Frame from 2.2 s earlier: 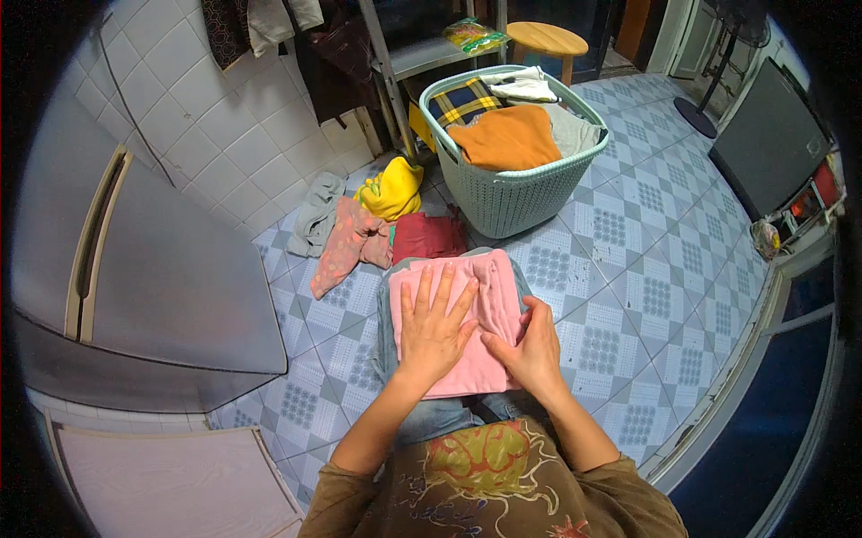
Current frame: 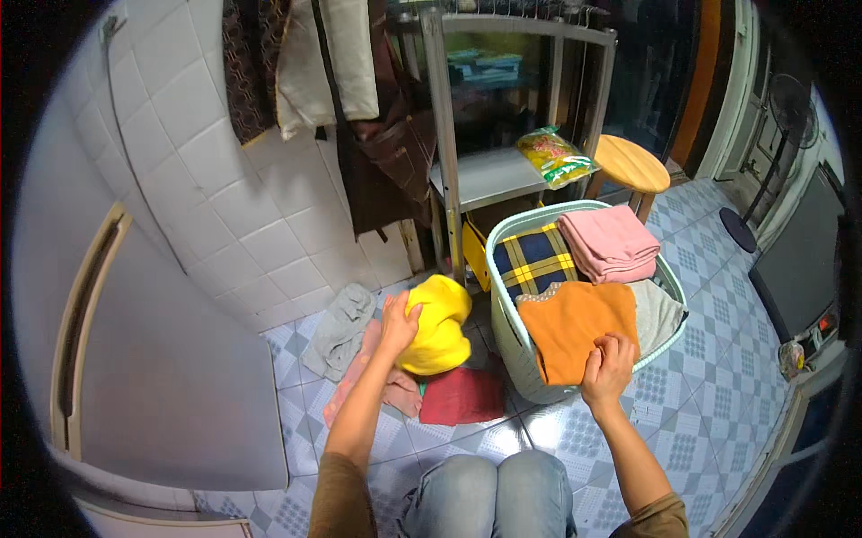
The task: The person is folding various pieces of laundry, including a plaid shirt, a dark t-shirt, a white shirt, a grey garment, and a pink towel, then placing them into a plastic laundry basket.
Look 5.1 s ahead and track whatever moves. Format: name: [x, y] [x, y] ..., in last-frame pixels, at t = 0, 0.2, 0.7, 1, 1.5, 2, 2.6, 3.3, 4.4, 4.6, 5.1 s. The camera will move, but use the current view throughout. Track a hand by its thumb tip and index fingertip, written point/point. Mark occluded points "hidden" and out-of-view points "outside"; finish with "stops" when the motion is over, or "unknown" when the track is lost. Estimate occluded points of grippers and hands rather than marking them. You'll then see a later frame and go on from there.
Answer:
yellow and green hooded jacket: [434, 324] [453, 276] [471, 395] [507, 422] [482, 429] [605, 353] [548, 379] [526, 283] [468, 528] [440, 510] [504, 350]
left hand: [418, 306]/[409, 296] [404, 312]/[401, 295] [397, 436]/[388, 397] [404, 469]/[411, 424] [335, 487]/[357, 433] [375, 422]/[384, 395] [249, 510]/[203, 367] unknown
right hand: [598, 352]/[602, 344] [595, 339]/[606, 328] [487, 427]/[527, 387] [459, 511]/[467, 510] [653, 348]/[634, 317] [822, 262]/[788, 241] unknown

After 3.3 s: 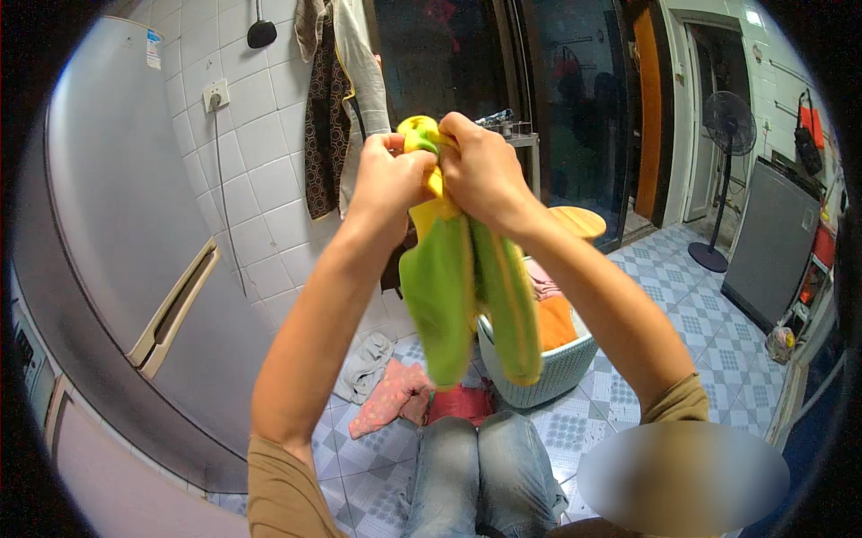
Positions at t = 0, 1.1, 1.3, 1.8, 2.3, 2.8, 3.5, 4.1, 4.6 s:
yellow and green hooded jacket: [461, 262] [449, 354] [436, 350] [465, 292] [484, 469] [485, 462] [472, 470] [471, 458] [471, 453]
left hand: [429, 153]/[416, 139] [437, 282]/[442, 245] [429, 275]/[429, 240] [419, 257]/[416, 200] outside/[490, 523] [501, 516]/[503, 484] [486, 526]/[496, 510] [486, 477]/[483, 451] [475, 493]/[473, 453]
right hand: [447, 142]/[452, 137] [515, 405]/[510, 388] [493, 442]/[489, 421] [620, 292]/[620, 278] [634, 434]/[639, 428] [580, 372]/[580, 372] [445, 403]/[444, 399] [486, 404]/[505, 407] [500, 412]/[510, 408]

